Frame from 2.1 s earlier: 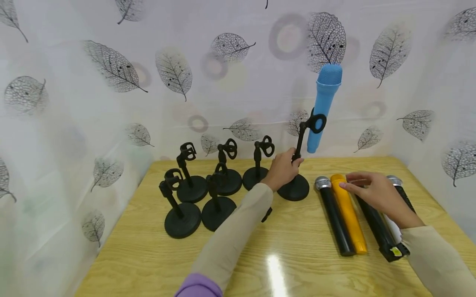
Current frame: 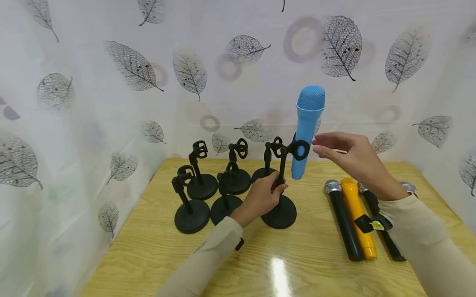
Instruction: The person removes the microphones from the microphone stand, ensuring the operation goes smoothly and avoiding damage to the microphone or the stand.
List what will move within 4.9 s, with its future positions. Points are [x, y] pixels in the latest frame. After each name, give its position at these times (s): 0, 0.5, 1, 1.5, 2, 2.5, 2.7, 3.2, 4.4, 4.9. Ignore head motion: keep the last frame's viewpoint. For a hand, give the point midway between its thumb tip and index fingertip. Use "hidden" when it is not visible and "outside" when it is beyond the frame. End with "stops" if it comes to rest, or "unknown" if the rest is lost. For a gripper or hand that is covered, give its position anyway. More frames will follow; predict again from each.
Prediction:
blue microphone: [306, 129] [295, 130] [287, 132] [284, 134] [285, 134] [287, 126] [286, 125] [286, 125] [301, 102] [313, 94]
black microphone stand with round base: [280, 182] [272, 183] [266, 185] stops
left hand: [287, 185] [279, 187] [273, 188] [271, 184] stops
right hand: [315, 143] [299, 139] [286, 135] [281, 138] [284, 136] [285, 127] [283, 131] [284, 135] [294, 119] [304, 110]

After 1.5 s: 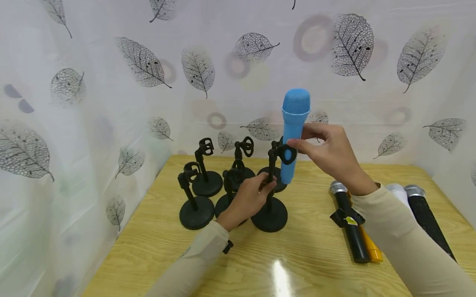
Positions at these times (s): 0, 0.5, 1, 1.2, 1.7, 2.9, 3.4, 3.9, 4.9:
blue microphone: [292, 133] [293, 133] [296, 125] [294, 124] [295, 124] [310, 101] [323, 93] [348, 80] [341, 137]
right hand: [289, 137] [292, 136] [294, 126] [292, 130] [292, 134] [303, 118] [314, 109] [333, 96] [337, 143]

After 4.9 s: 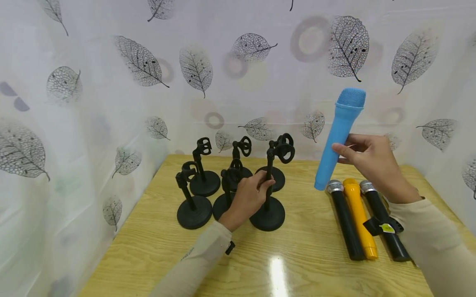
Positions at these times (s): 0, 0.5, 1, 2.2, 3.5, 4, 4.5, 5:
blue microphone: [338, 137] [329, 164] [323, 187] [320, 206] stops
left hand: [274, 182] [274, 182] [274, 182] [274, 182] [281, 183] [279, 169] [277, 154] [283, 151]
right hand: [334, 142] [328, 164] [321, 185] [321, 204] [324, 200] [323, 178] [314, 153] [302, 144]

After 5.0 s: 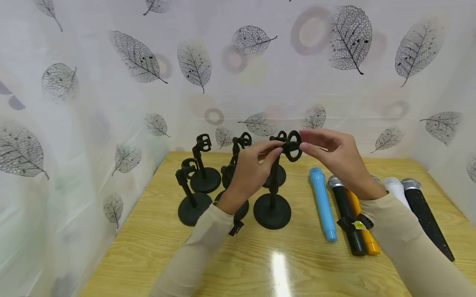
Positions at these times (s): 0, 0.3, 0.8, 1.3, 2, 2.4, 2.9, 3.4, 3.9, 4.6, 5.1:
left hand: [283, 148] [282, 148] [282, 149] [282, 150] [282, 154] [282, 155] [282, 156] [281, 157] [282, 157] stops
right hand: [302, 140] [299, 140] [299, 140] [298, 143] [297, 148] [296, 149] [296, 150] [296, 151] [296, 152] stops

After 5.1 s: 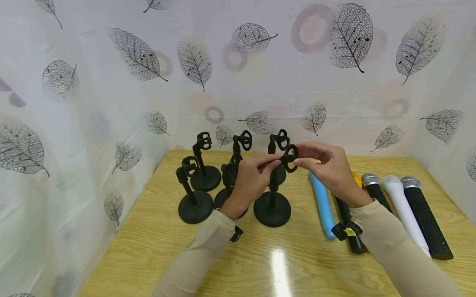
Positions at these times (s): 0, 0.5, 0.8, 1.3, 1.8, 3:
left hand: [282, 159] [281, 162] [281, 163] [281, 165] [281, 167] [278, 175]
right hand: [296, 154] [294, 157] [294, 158] [294, 160] [293, 162] [295, 172]

